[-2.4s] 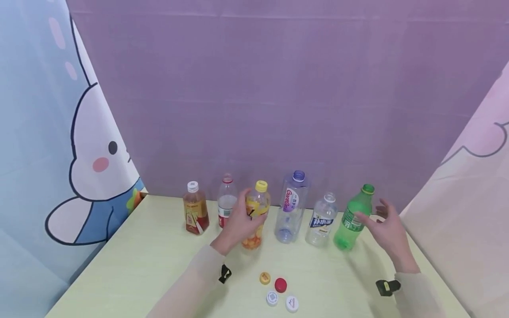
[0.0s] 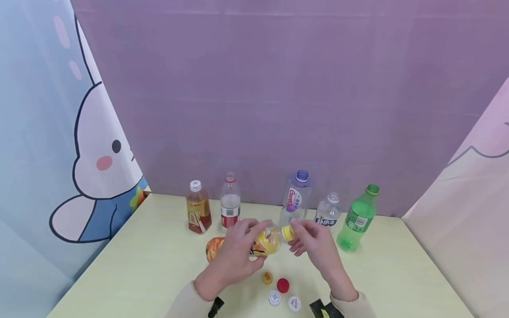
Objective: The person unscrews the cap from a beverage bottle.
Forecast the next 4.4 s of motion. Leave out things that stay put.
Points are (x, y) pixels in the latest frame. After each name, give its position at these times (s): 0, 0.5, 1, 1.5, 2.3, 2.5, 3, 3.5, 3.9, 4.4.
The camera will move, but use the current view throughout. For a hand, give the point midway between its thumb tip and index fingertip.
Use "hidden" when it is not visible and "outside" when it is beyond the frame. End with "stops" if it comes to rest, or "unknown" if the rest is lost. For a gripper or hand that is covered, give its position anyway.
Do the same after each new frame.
right hand: (289, 226) (283, 233) (281, 235) (281, 237) (284, 225) (283, 230) (280, 236) (278, 236) (281, 231) (282, 230)

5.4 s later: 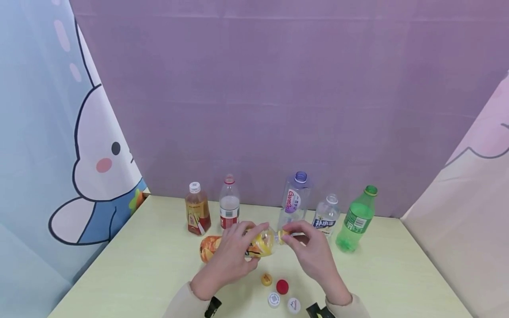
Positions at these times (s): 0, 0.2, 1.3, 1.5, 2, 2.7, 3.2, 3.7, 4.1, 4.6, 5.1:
yellow and orange labeled juice bottle: (240, 244) (240, 244) (238, 239) (240, 238) (241, 234) (243, 230) (247, 226) (254, 219) (258, 216) (261, 216) (263, 213)
yellow bottle cap: (284, 237) (284, 235) (292, 240) (292, 252) (294, 270) (297, 279) (298, 280) stops
left hand: (263, 243) (262, 242) (257, 234) (255, 232) (252, 224) (251, 219) (253, 212) (258, 204) (261, 202) stops
right hand: (281, 234) (281, 234) (286, 242) (286, 254) (289, 273) (292, 283) (294, 285) (294, 282) (291, 274) (289, 270) (286, 265)

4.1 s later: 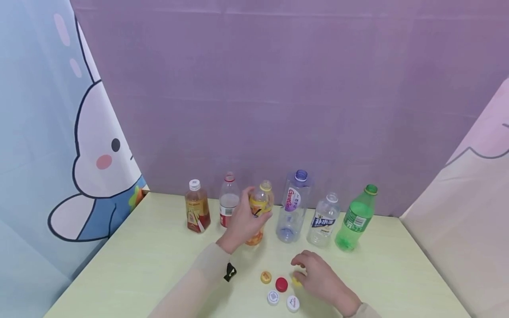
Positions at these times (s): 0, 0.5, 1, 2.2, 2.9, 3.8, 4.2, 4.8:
amber labeled tea bottle: (197, 209) (197, 209) (197, 209) (197, 209) (198, 210) (196, 211) (195, 213) (207, 217)
white tea bottle cap: (194, 184) (194, 184) (194, 184) (194, 184) (195, 184) (193, 186) (191, 186) (217, 194)
left hand: (261, 200) (261, 201) (262, 201) (215, 201) (193, 195) (196, 205) (195, 206) (211, 213)
right hand: (291, 272) (289, 268) (286, 264) (274, 235) (258, 226) (244, 215) (242, 212) (244, 205)

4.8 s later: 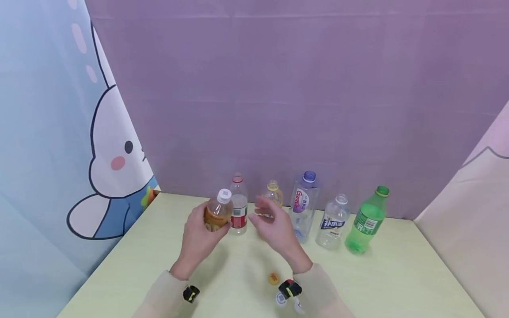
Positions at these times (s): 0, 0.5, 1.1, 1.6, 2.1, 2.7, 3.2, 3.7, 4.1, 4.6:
amber labeled tea bottle: (215, 218) (231, 223) (244, 226) (252, 229) stops
white tea bottle cap: (224, 195) (247, 203) (270, 214) (284, 224) (288, 229) stops
left hand: (219, 214) (236, 220) (249, 225) (257, 229) (261, 231) stops
right hand: (251, 207) (255, 204) (266, 211) (276, 221) (285, 225) stops

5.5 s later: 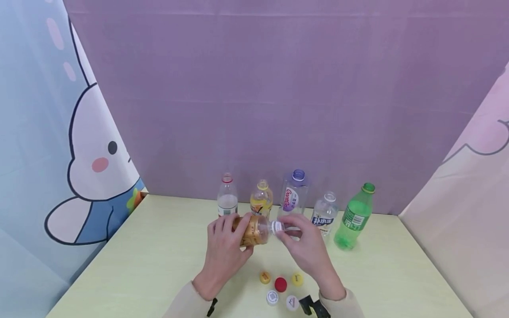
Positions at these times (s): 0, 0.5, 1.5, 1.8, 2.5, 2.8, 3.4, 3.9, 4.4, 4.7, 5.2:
amber labeled tea bottle: (245, 231) (246, 231) (246, 231) (246, 231) (244, 231) (242, 227) (226, 223) (211, 217) (204, 212) (203, 209) (203, 206)
white tea bottle cap: (277, 228) (278, 230) (278, 228) (278, 228) (283, 226) (281, 228) (270, 242) (261, 257) (256, 273) (250, 284) (250, 289)
left hand: (252, 232) (252, 233) (253, 234) (253, 233) (250, 230) (246, 226) (231, 218) (215, 210) (204, 205) (201, 203) (201, 200)
right hand: (276, 227) (276, 228) (276, 226) (277, 227) (281, 226) (278, 228) (267, 244) (256, 259) (249, 277) (245, 288) (247, 296)

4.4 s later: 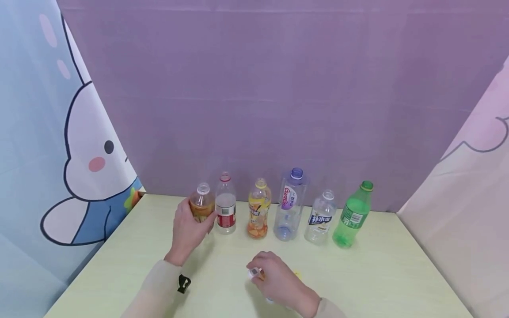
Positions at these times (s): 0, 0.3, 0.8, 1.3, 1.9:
white tea bottle cap: (254, 272) (249, 283) (249, 288) (248, 290) hidden
right hand: (248, 276) (244, 287) (246, 295) (243, 297) (241, 290)

